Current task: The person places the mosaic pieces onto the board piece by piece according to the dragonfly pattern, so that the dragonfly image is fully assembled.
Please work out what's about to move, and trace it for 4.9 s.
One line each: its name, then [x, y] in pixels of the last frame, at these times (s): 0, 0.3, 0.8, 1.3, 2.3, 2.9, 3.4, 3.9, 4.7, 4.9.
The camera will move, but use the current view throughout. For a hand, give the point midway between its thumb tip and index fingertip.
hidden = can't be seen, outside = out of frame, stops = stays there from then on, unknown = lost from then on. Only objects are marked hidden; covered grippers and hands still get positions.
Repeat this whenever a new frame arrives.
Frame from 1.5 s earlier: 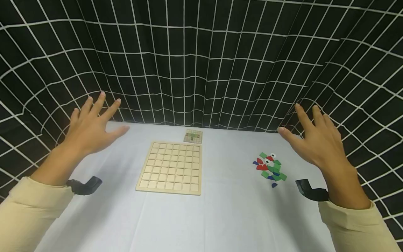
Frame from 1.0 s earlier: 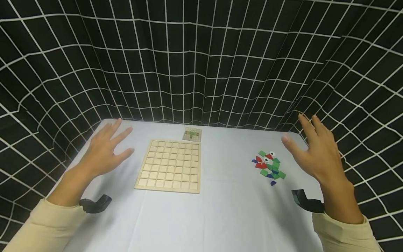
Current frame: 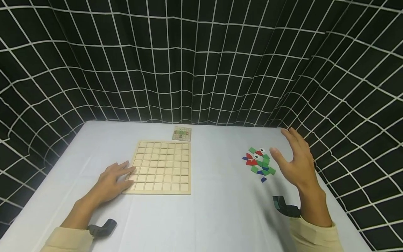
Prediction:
right hand: [281, 138] [281, 138] [279, 136] [276, 136] [273, 143] [268, 149] stops

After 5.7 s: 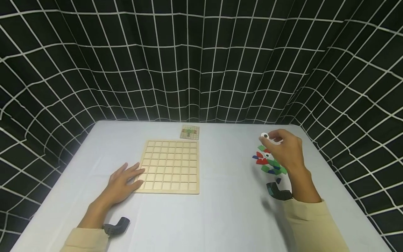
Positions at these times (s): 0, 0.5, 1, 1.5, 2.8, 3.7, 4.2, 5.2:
white eye mosaic piece: [264, 136] [235, 138] [212, 137] [190, 138] [166, 146] [164, 149] stops
right hand: [269, 137] [240, 138] [215, 138] [194, 140] [169, 146] [167, 149] [172, 137] [206, 150]

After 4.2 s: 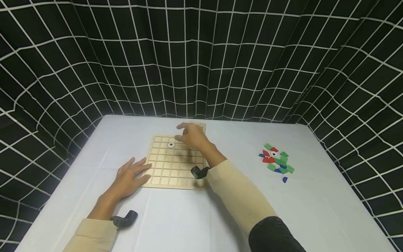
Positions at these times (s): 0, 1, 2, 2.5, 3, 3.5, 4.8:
right hand: [180, 133] [215, 147] [281, 135] [283, 141] [281, 149] [279, 153] [277, 154]

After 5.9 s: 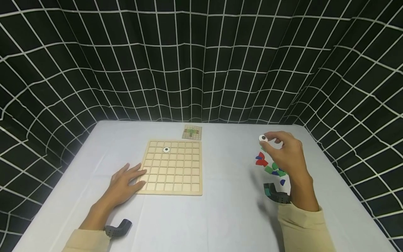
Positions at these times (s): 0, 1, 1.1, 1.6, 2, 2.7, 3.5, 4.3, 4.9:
white eye mosaic piece: [263, 139] [193, 140] [189, 140] [176, 142] [174, 147] stops
right hand: [268, 138] [198, 141] [193, 141] [180, 143] [178, 148] [178, 149] [193, 136] [236, 138] [266, 143]

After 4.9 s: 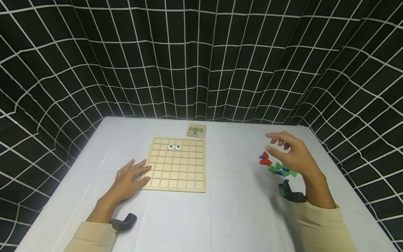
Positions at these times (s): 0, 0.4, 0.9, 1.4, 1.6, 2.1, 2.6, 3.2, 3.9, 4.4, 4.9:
green quarter-circle mosaic piece: [278, 166] [278, 166] [278, 166] [278, 165] [275, 163] [276, 163] [277, 161] [277, 147] [254, 139] [217, 138] [189, 141]
right hand: [271, 142] [284, 147] [286, 157] [283, 164] [282, 163] [281, 164] [283, 162] [283, 147] [261, 139] [222, 137] [194, 141]

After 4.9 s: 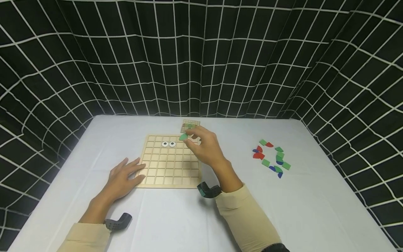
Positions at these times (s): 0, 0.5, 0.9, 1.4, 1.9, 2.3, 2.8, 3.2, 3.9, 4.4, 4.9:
green quarter-circle mosaic piece: [183, 137] [172, 142] [165, 145] [164, 150] stops
right hand: [188, 137] [177, 141] [171, 143] [169, 148] [168, 149] [171, 147] [180, 140] [196, 143] [237, 138] [271, 129] [287, 141]

